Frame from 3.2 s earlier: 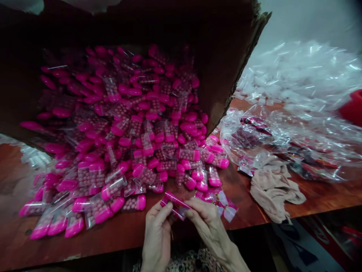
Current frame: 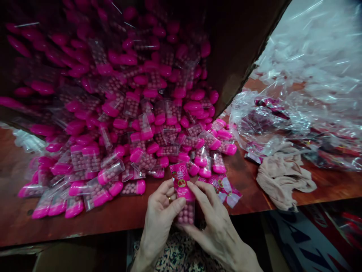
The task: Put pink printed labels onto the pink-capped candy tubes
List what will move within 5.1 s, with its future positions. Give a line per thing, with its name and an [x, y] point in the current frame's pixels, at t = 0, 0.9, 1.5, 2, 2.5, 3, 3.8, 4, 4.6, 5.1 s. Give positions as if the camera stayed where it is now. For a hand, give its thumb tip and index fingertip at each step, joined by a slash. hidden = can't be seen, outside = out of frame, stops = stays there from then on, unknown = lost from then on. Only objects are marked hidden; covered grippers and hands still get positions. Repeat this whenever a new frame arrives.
pink printed label sleeve: [180, 178] [179, 181] [186, 176] [185, 169] [173, 177] stops
pink-capped clear candy tube: [186, 207] [181, 210] [181, 211] [175, 199] [178, 202] [177, 210] [201, 220] [205, 233] [207, 236] [182, 197]
left hand: [188, 197]/[185, 178] [185, 199]/[180, 179] [183, 200]/[177, 191] [176, 192]/[171, 182] [185, 202]/[182, 187] [184, 209]/[183, 198] [219, 237]/[199, 225] [232, 257]/[210, 248] [228, 258]/[215, 255] [190, 196]/[193, 204]
right hand: [185, 215]/[187, 184] [183, 222]/[185, 189] [193, 180]/[191, 171] [178, 204]/[191, 171] [178, 216]/[175, 185] [178, 227]/[177, 189] [201, 166]/[179, 183] [192, 171]/[174, 196] [189, 177]/[177, 200] [190, 192]/[183, 187]

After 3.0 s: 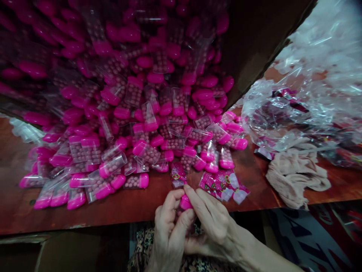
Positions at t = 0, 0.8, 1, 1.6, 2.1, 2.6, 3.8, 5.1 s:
pink-capped clear candy tube: [184, 207] [210, 219] [217, 236] [219, 239] [190, 194] [189, 197] [195, 173] [200, 186]
left hand: [191, 206]/[189, 194] [231, 239]/[207, 224] [249, 264]/[220, 250] [241, 261]/[225, 256] [199, 193]/[200, 201] [196, 196]/[197, 196] [204, 183]/[199, 170] [207, 188]/[207, 181]
right hand: [184, 224]/[186, 186] [214, 162]/[186, 179] [203, 167]/[181, 193] [200, 174]/[185, 198] [200, 190]/[191, 184] [197, 194]/[188, 187] [204, 171]/[194, 172] [206, 189]/[201, 182]

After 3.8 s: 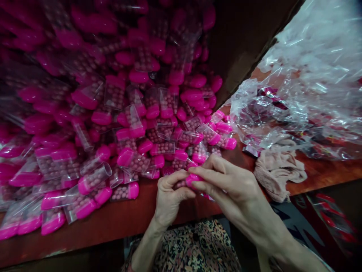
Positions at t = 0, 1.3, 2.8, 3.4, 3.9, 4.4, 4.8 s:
pink-capped clear candy tube: [187, 182] [192, 197] [186, 199] [191, 198] [191, 199] [191, 208] [188, 193]
left hand: [197, 193]/[191, 177] [200, 198]/[200, 188] [185, 188]/[188, 192] [177, 185]/[190, 186] [190, 203]/[184, 175] [191, 208]/[189, 188] [194, 195]/[187, 185]
right hand: [197, 180]/[186, 182] [199, 202]/[193, 194] [184, 219]/[189, 181] [190, 206]/[201, 171] [182, 228]/[192, 176] [198, 218]/[196, 187] [187, 204]/[199, 171]

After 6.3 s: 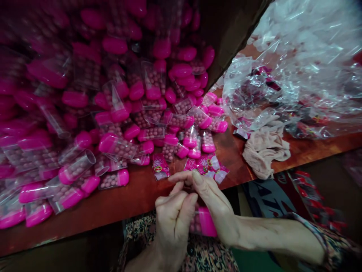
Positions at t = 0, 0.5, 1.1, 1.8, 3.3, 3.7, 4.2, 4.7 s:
pink printed label sleeve: [160, 166] [160, 166] [160, 166] [160, 166] [159, 173] [157, 180] [159, 173] [165, 172]
pink-capped clear candy tube: [201, 221] [193, 199] [147, 189] [142, 186] [172, 191] [184, 186] [179, 194] [176, 196]
left hand: [192, 190]/[198, 219] [182, 177]/[191, 194] [146, 189]/[146, 183] [144, 187]/[140, 177] [158, 172]/[149, 166] [158, 176]/[152, 175] [157, 171]/[150, 177] [161, 168]/[160, 171]
right hand: [194, 172]/[171, 181] [194, 154]/[170, 175] [179, 180]/[173, 176] [168, 178]/[167, 171] [171, 196]/[165, 185] [181, 191]/[175, 183] [174, 197]/[170, 196] [174, 195]/[170, 201]

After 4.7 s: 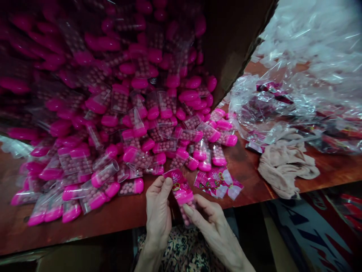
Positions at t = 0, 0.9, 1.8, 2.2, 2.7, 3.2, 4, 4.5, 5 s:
pink printed label sleeve: [176, 182] [177, 175] [168, 172] [172, 176] [172, 180] [174, 182] [167, 195] [170, 186] [170, 186]
pink-capped clear candy tube: [187, 206] [186, 191] [184, 193] [186, 192] [183, 195] [184, 196] [177, 201] [183, 197] [182, 199]
left hand: [173, 177]/[172, 181] [189, 185]/[177, 172] [174, 180]/[172, 174] [184, 185]/[186, 185] [182, 187]/[188, 189] [180, 186]/[187, 186] [158, 184]/[162, 194] [174, 188]/[175, 184] [178, 193]/[177, 188]
right hand: [185, 204]/[181, 212] [185, 196]/[184, 197] [181, 200]/[177, 197] [183, 202]/[179, 200] [179, 202]/[178, 206] [179, 204]/[178, 213] [185, 213]/[179, 190] [183, 207]/[181, 185] [179, 211]/[177, 189]

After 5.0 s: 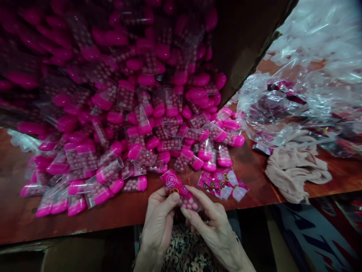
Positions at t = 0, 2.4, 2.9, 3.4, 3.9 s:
pink printed label sleeve: hidden [227, 184] [202, 195] [192, 191] [188, 193]
left hand: [183, 193]/[181, 188] [162, 207]/[160, 200] [201, 191]/[207, 193] [191, 188]/[194, 186] [189, 192]/[189, 195]
right hand: [183, 211]/[181, 188] [230, 179]/[226, 174] [207, 197]/[197, 195] [200, 190]/[202, 189] [190, 197]/[191, 206]

